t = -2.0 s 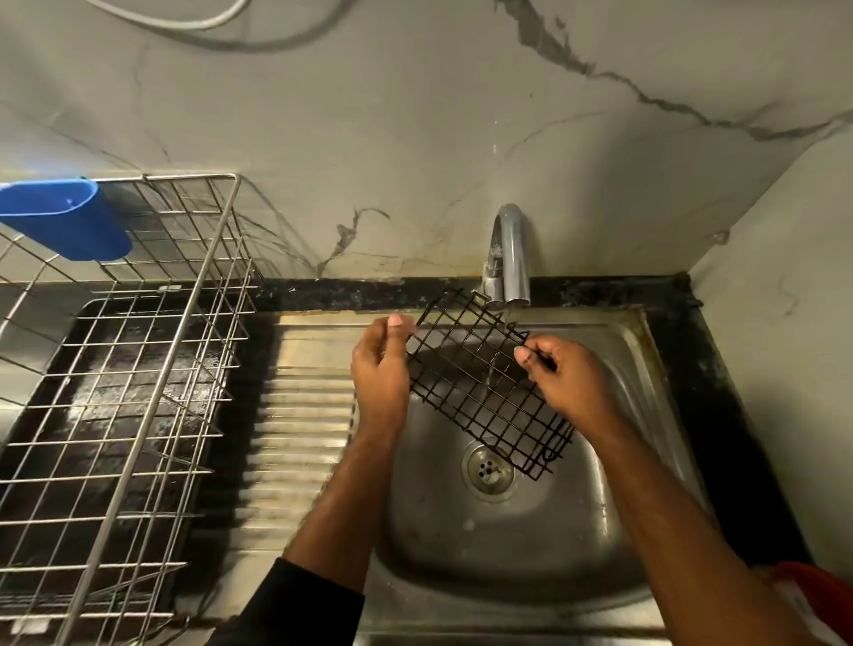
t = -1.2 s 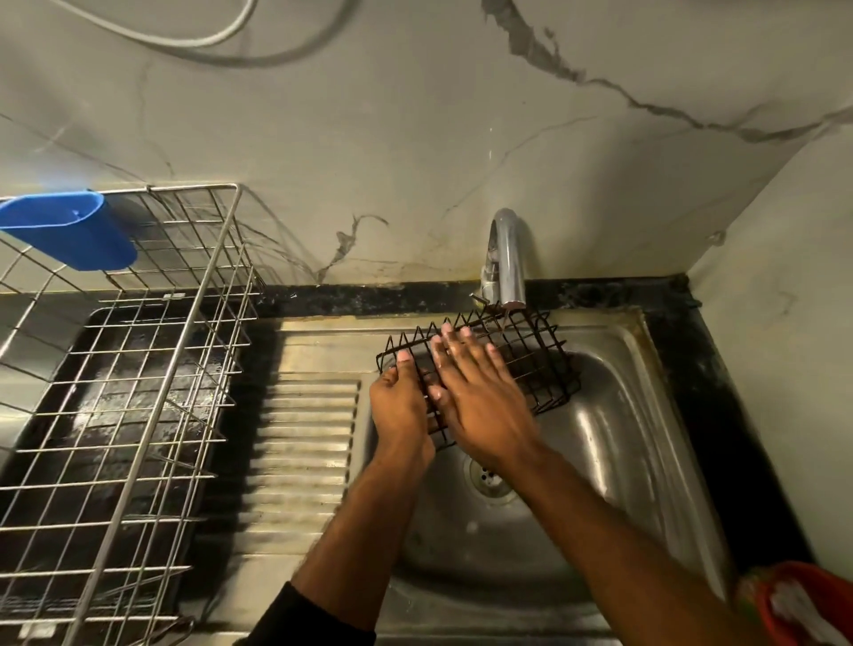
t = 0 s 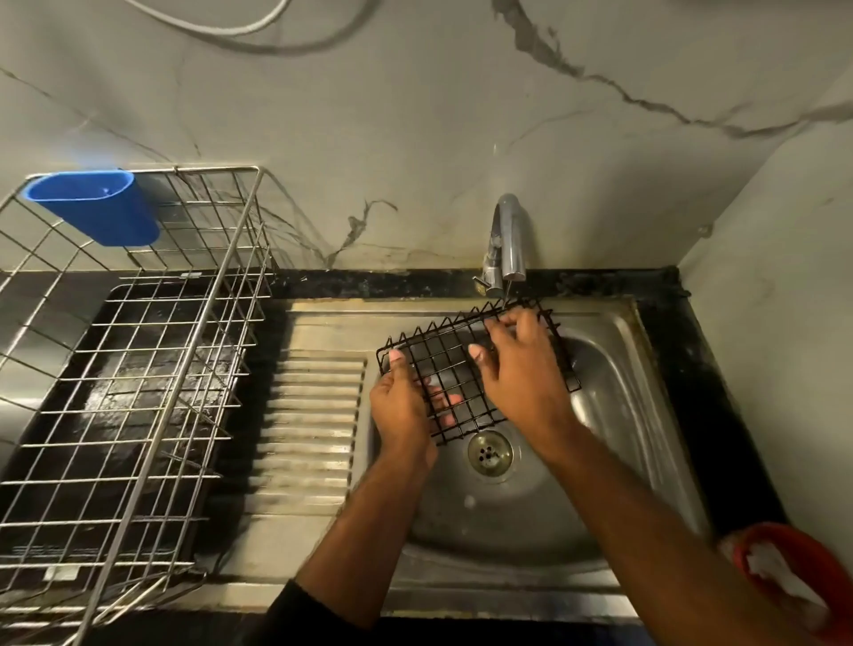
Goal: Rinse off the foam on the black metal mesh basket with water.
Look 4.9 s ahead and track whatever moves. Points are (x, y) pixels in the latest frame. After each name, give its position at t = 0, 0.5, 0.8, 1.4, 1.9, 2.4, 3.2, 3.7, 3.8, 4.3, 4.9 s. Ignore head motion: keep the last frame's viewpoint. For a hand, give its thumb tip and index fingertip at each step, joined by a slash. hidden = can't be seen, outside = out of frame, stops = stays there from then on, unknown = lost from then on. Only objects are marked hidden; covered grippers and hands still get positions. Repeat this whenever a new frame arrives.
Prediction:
black metal mesh basket: (477, 370) (482, 355) (481, 353) (473, 356) (476, 358) (475, 364) (451, 371) (485, 384) (492, 378) (506, 350) (498, 358)
left hand: (401, 348)/(430, 362) (409, 332)/(442, 347) (413, 331)/(440, 349) (399, 336)/(423, 354) (397, 341)/(423, 361) (388, 344)/(414, 367) (369, 356)/(403, 375) (405, 364)/(443, 388) (404, 360)/(444, 383) (419, 351)/(441, 378) (432, 364)/(445, 374)
right hand: (476, 348)/(490, 325) (455, 353)/(459, 333) (463, 353)/(469, 345) (503, 325)/(516, 299) (513, 319)/(538, 279) (527, 300)/(548, 267) (513, 281)/(497, 283) (499, 288)/(483, 296) (490, 305)/(473, 317) (560, 283)/(568, 271) (500, 322)/(503, 301)

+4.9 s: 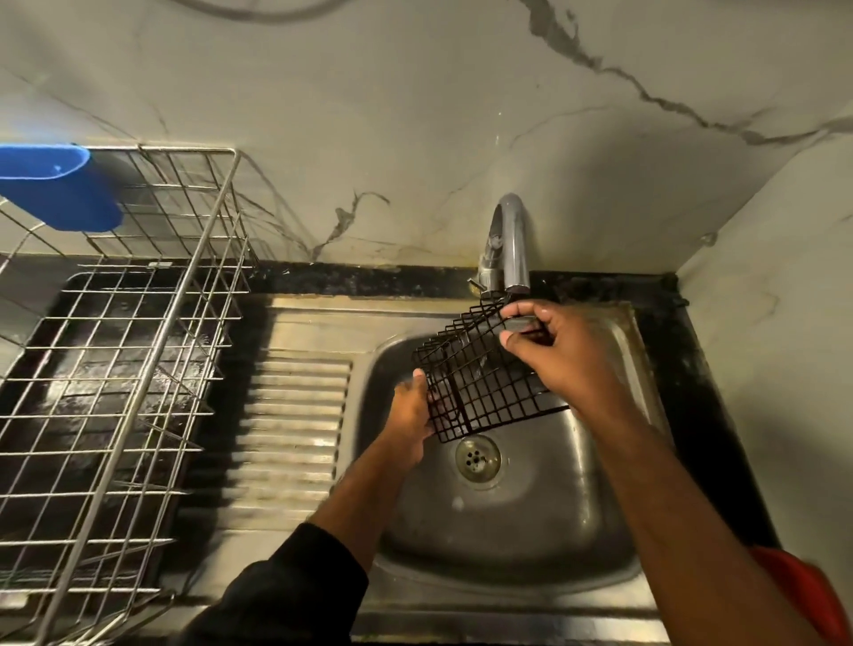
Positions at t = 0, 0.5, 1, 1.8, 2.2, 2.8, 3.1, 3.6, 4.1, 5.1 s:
black metal mesh basket: (493, 370) (513, 370) (518, 364) (532, 360) (535, 355) (501, 362) (502, 381) (544, 351) (577, 351) (522, 377)
left hand: (422, 371)/(435, 381) (497, 342)/(486, 316) (539, 379)/(496, 312) (488, 323)/(485, 332) (527, 317)/(537, 316) (461, 294)/(466, 291) (431, 328)/(440, 338) (493, 345)/(480, 311) (515, 343)/(519, 324) (452, 384)/(451, 369)
right hand: (499, 336)/(503, 313) (498, 304)/(506, 294) (534, 301)/(534, 293) (560, 285)/(552, 295) (573, 329)/(579, 310) (533, 330)/(513, 302) (535, 318)/(528, 291) (567, 297)/(568, 280) (580, 309)/(591, 287) (622, 371)/(605, 354)

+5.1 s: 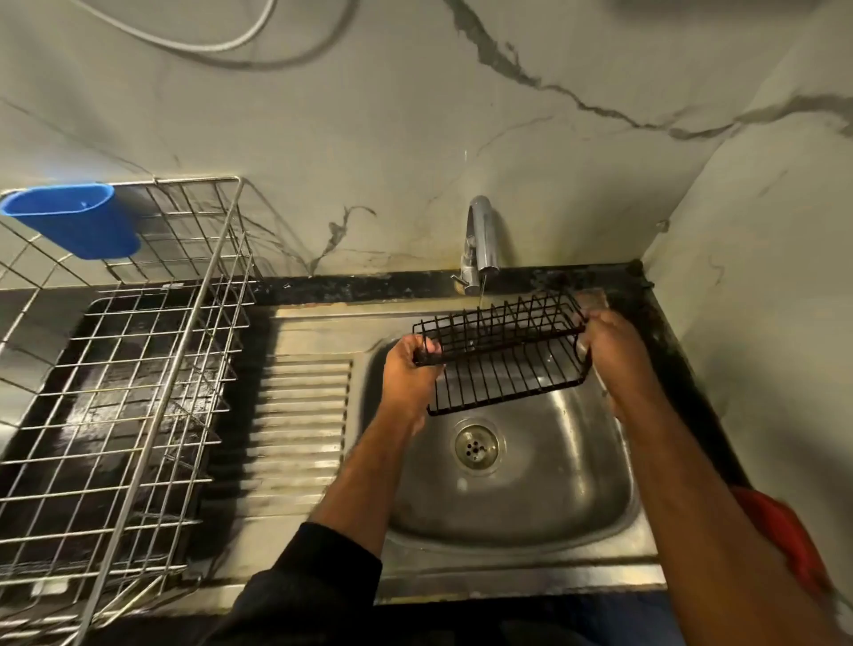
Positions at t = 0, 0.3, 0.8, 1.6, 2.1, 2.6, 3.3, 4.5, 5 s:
black metal mesh basket: (503, 352) (516, 351) (507, 349) (501, 372) (489, 376) (440, 361) (441, 359) (495, 368) (490, 347)
left hand: (442, 365)/(440, 350) (466, 363)/(486, 343) (468, 355)/(497, 334) (474, 334)/(462, 326) (443, 325)/(462, 342) (406, 323)/(423, 354) (337, 332)/(352, 362) (409, 351)/(431, 367) (468, 353)/(462, 345)
right hand: (587, 336)/(572, 324) (544, 332)/(547, 323) (530, 326)/(536, 313) (527, 346)/(519, 321) (533, 378)/(515, 369) (515, 303)/(495, 308) (531, 323)/(519, 347) (500, 321)/(483, 328) (506, 305)/(492, 308)

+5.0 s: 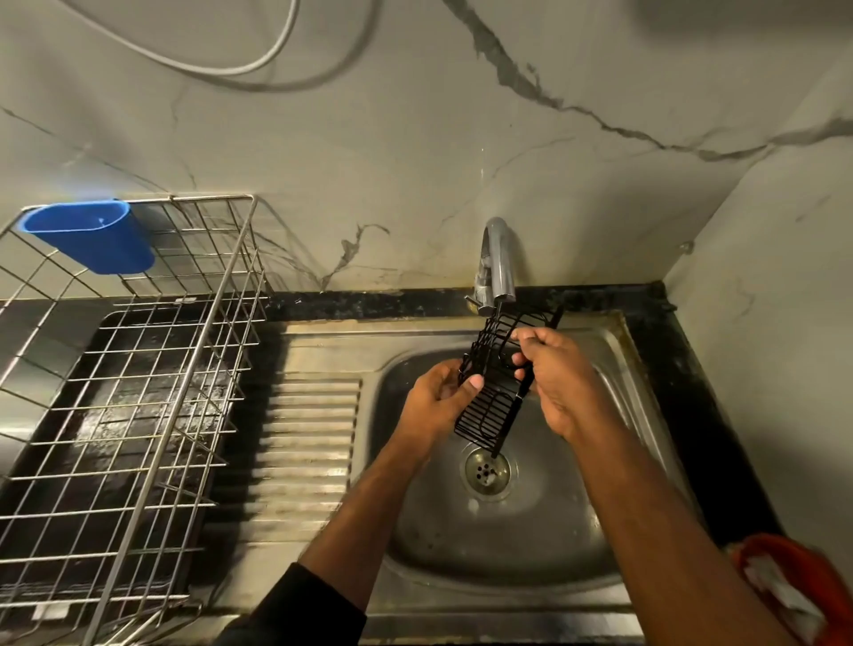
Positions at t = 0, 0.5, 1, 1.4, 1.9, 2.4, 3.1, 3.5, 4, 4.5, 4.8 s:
black metal mesh basket: (504, 376) (489, 408) (460, 434) (457, 428) (489, 411) (513, 393) (438, 395) (453, 396) (521, 405) (527, 424) (521, 413)
left hand: (481, 381)/(475, 370) (483, 372)/(471, 384) (408, 367)/(424, 385) (391, 371)/(417, 380) (406, 370)/(447, 386) (441, 393)/(443, 415) (365, 407)/(382, 417) (386, 399)/(395, 404) (440, 394)/(448, 400) (448, 396)/(448, 396) (443, 382)/(445, 387)
right hand: (522, 333)/(507, 335) (501, 329)/(507, 316) (519, 313)/(496, 315) (457, 359)/(448, 367) (479, 403)/(467, 390) (519, 453)/(494, 432) (499, 319)/(479, 329) (484, 297)/(473, 300) (502, 330)/(491, 330) (487, 297)/(486, 294) (474, 295)/(462, 298)

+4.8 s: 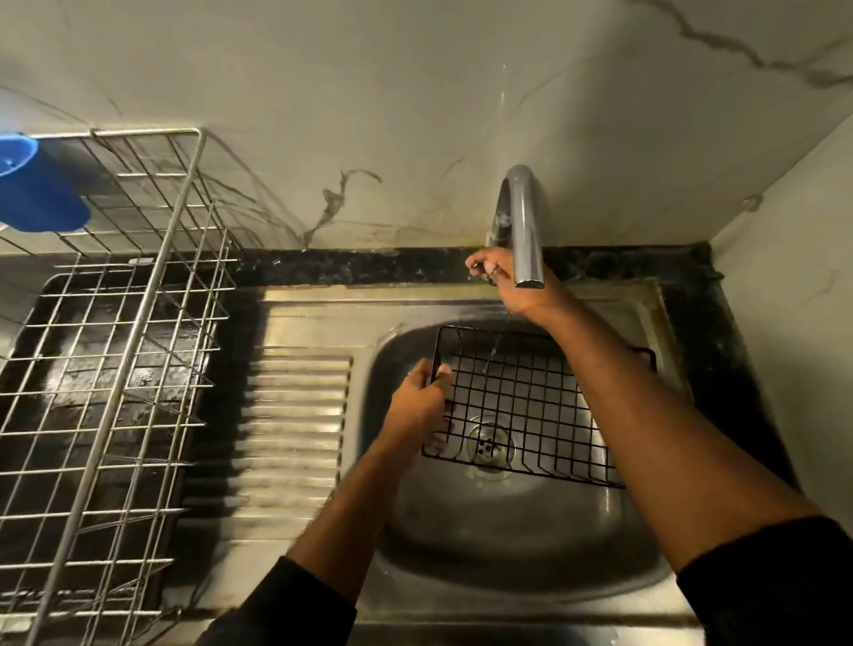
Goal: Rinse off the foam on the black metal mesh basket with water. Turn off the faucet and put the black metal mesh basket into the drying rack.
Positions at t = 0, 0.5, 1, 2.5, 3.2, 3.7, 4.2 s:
black metal mesh basket: (536, 406) (529, 399) (532, 449) outside outside outside outside
left hand: (445, 367)/(448, 373) (446, 362)/(428, 362) (441, 418)/(442, 396) outside outside outside outside
right hand: (486, 264)/(470, 266) (533, 267)/(521, 262) (575, 378)/(572, 369) outside/(325, 619) outside outside (16, 402)/(10, 394)

